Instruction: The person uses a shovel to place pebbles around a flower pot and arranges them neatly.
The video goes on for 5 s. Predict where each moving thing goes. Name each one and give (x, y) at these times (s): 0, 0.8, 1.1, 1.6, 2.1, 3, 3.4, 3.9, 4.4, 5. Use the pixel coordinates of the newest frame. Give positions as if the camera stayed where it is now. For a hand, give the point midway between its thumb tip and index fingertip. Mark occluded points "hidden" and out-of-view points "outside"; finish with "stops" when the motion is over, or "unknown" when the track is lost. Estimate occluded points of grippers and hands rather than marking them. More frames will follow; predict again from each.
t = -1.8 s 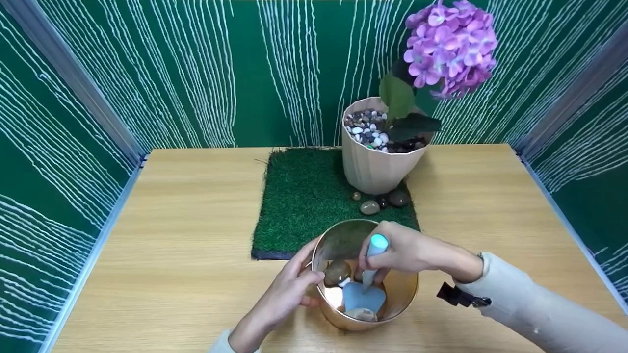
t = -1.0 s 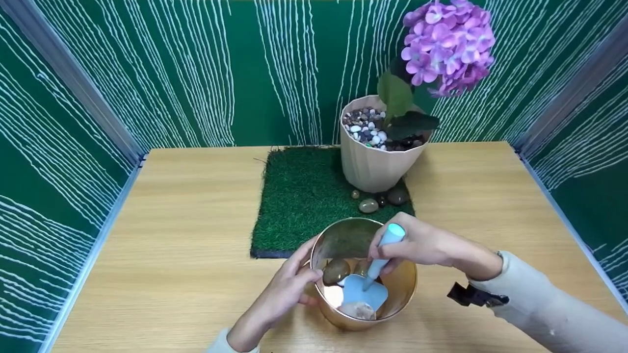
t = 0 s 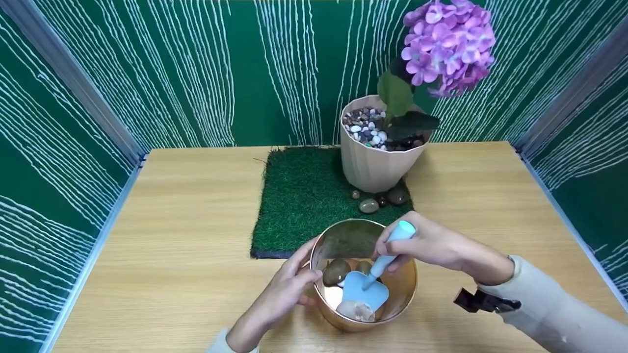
light blue shovel: (372, 277) (374, 275) (375, 274) (377, 274) (380, 271) (393, 251) (400, 237) (412, 216) (416, 195) (398, 193)
large pale gray pebble: (355, 311) (354, 308) (354, 307) (356, 307) (360, 306) (367, 282) (372, 264) (380, 236) (383, 207) (367, 199)
right hand: (394, 251) (397, 244) (400, 241) (403, 240) (406, 238) (419, 219) (428, 207) (442, 188) (449, 171) (432, 175)

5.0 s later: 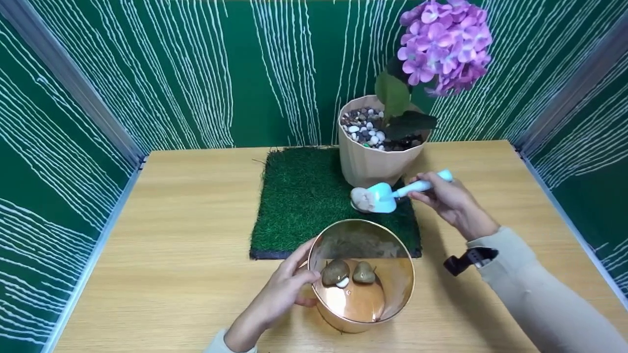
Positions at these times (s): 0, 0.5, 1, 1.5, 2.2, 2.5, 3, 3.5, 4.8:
light blue shovel: (396, 193) (378, 197) (373, 197) (371, 197) (369, 195) (368, 196) (374, 197) (396, 193) (372, 262)
large pale gray pebble: (363, 199) (347, 199) (343, 194) (341, 192) stops
right hand: (430, 175) (409, 182) (404, 185) (402, 184) (400, 182) (400, 182) (405, 183) (433, 175) (386, 262)

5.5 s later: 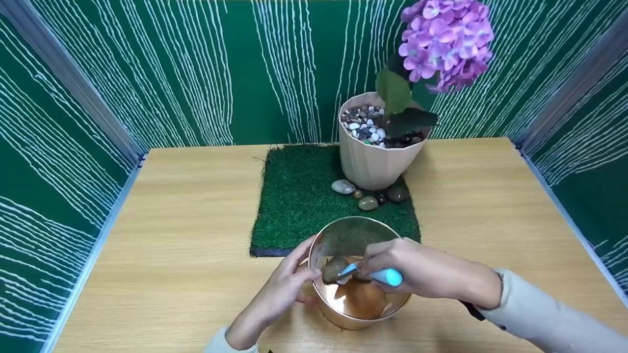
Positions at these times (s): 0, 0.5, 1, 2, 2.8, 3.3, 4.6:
light blue shovel: (361, 271) (361, 269) (362, 268) (360, 275) (364, 286) stops
small white pebble: (343, 280) (343, 280) (344, 281) (348, 291) (351, 312) hidden hidden

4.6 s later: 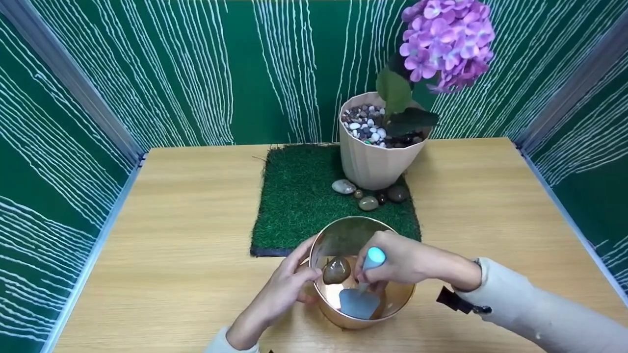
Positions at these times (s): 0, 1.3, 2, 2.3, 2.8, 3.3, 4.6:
light blue shovel: (363, 288) (375, 275) (377, 268) (384, 254) (404, 209) (408, 191) (366, 190)
small white pebble: hidden (352, 314) (348, 303) (349, 286) (364, 226) (368, 197) (331, 183)
right hand: (373, 277) (397, 245) (403, 237) (409, 224) (441, 184) (445, 170) (398, 179)

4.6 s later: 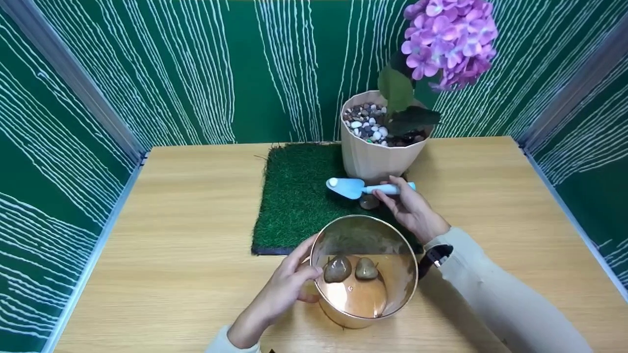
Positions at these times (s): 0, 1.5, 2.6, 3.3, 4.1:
light blue shovel: (367, 189) (374, 191) (388, 228) (367, 250) (370, 267)
olive-tan pebble: (366, 269) (366, 269) (366, 269) (366, 269) (372, 288)
right hand: (400, 178) (414, 179) (418, 212) (385, 258) (384, 270)

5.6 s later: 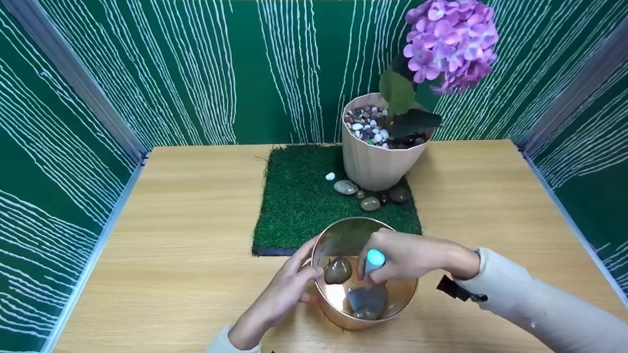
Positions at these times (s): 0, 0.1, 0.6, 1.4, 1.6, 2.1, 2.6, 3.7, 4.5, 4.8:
light blue shovel: (370, 284) (369, 285) (368, 284) (366, 283) (366, 280) (370, 278) (373, 276) (378, 269) (400, 219) (408, 200)
olive-tan pebble: (365, 314) (365, 315) (362, 316) (359, 314) (359, 314) (358, 313) (358, 310) (355, 304) (365, 242) (370, 215)
right hand: (378, 278) (376, 278) (375, 277) (376, 269) (376, 265) (384, 256) (393, 248) (403, 236) (433, 192) (445, 175)

